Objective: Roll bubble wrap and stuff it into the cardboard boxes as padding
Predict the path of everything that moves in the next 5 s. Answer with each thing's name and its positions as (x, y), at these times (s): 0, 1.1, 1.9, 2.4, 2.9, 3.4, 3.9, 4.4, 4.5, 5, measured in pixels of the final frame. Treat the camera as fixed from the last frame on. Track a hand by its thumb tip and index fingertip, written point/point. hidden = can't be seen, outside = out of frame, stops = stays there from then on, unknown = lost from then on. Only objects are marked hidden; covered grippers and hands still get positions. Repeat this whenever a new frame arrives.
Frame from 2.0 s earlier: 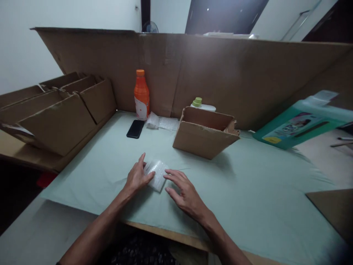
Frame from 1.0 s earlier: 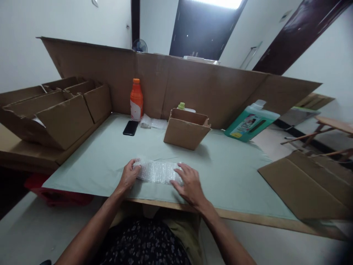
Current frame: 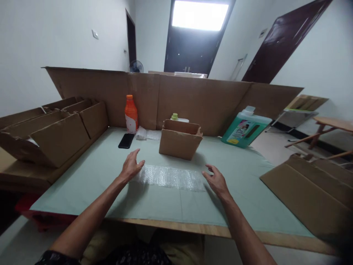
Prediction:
clear bubble wrap strip: (170, 177) (163, 173) (166, 176) (167, 184) (158, 201) (148, 186) (148, 188) (149, 189) (148, 187) (148, 186)
left hand: (142, 161)/(139, 149) (151, 171)/(152, 158) (139, 177)/(142, 162) (129, 174)/(136, 163) (143, 173)/(147, 159) (144, 206)/(144, 185) (142, 196)/(143, 177) (141, 201)/(143, 190) (141, 200)/(143, 189) (141, 190)/(143, 181)
right hand: (203, 171)/(204, 166) (177, 166)/(175, 160) (193, 182)/(192, 174) (193, 184)/(191, 179) unknown

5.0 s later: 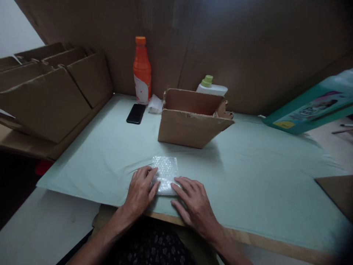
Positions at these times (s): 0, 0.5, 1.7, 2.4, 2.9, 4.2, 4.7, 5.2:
clear bubble wrap strip: (165, 177) (164, 182) (230, 109) (195, 127) stops
small cardboard box with mixed snack packets: (192, 119) (192, 119) (190, 135) (184, 130) (188, 136) (148, 163) (171, 153) (178, 154)
left hand: (157, 182)/(159, 171) (156, 182)/(157, 168) (170, 142)/(179, 145) (165, 145)/(175, 134) unknown
right hand: (176, 194)/(171, 184) (170, 184)/(171, 171) (238, 108)/(237, 106) (208, 120)/(200, 116) (202, 152)/(205, 146) (183, 179)/(179, 174) (185, 164)/(189, 156) (188, 179)/(194, 166)

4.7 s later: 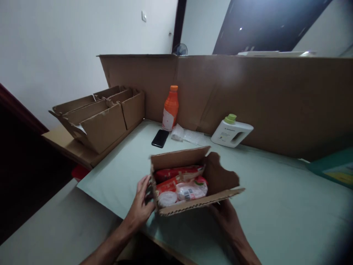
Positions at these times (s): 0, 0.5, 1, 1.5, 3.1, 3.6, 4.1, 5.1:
small cardboard box with mixed snack packets: (190, 184) (198, 188) (166, 173) (132, 134) (143, 119) stops
left hand: (154, 202)/(153, 177) (155, 197)/(156, 170) (143, 195)/(130, 164) (129, 152)/(105, 139) (145, 152)/(136, 146) unknown
right hand: (205, 200)/(209, 192) (208, 218)/(215, 206) (181, 181)/(180, 178) (149, 164)/(148, 152) (147, 165)/(143, 163) unknown

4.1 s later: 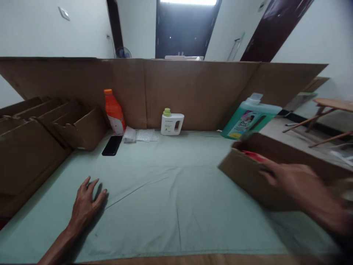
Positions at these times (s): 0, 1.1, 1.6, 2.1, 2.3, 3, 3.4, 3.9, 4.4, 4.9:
cardboard box with red snack bags: hidden hidden hidden (175, 157) (173, 156) (171, 154) (168, 156) (151, 145) stops
clear bubble wrap strip: (130, 135) (130, 135) (130, 135) (130, 135) (129, 135) (112, 199) (115, 217) (115, 217) (116, 218) (121, 223)

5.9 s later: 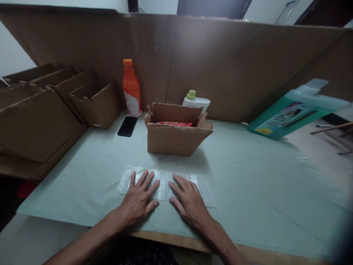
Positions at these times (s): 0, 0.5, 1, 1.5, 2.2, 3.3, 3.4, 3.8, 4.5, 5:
cardboard box with red snack bags: (175, 131) (177, 131) (181, 147) (177, 146) (180, 136) stops
clear bubble wrap strip: (165, 185) (171, 179) (171, 179) (168, 194) (168, 194) (177, 225) (175, 221) (172, 221) (168, 205) (167, 198)
left hand: (156, 203)/(159, 184) (157, 145)/(152, 129) (152, 169)/(153, 162) (153, 208)/(159, 193) (155, 152)/(155, 138) (159, 180)/(173, 171) (150, 214)/(168, 207) (158, 260)/(172, 242) (158, 241)/(158, 215) (156, 224)/(159, 206)
right hand: (176, 194)/(171, 183) (193, 152)/(194, 145) (198, 170)/(197, 170) (186, 203)/(181, 195) (192, 157)/(194, 154) outside outside/(205, 262) (195, 256)/(186, 239) (178, 234)/(170, 230) (175, 226)/(168, 218)

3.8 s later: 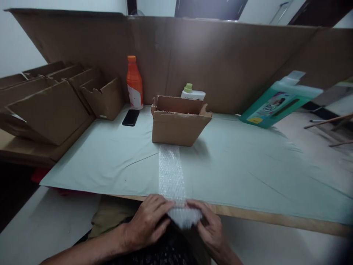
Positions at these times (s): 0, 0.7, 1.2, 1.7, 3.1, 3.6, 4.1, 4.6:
cardboard box with red snack bags: (179, 121) (179, 121) (179, 121) (179, 121) (183, 121) (182, 122) (184, 120) (187, 142)
clear bubble wrap strip: (174, 190) (170, 177) (169, 172) (167, 173) (224, 111) (163, 125) (144, 130) (144, 130)
left hand: (162, 213)/(174, 199) (162, 198)/(163, 178) (160, 188)/(163, 175) (156, 176)/(153, 163) (159, 128)/(166, 125) (159, 128)/(165, 126) (148, 135)/(140, 117) (161, 157)/(159, 143)
right hand: (192, 210)/(186, 198) (179, 195)/(172, 192) (176, 190)/(170, 184) (173, 183)/(168, 176) (227, 117)/(226, 114) (164, 121)/(161, 126) (219, 123)/(220, 120) (198, 155)/(199, 155)

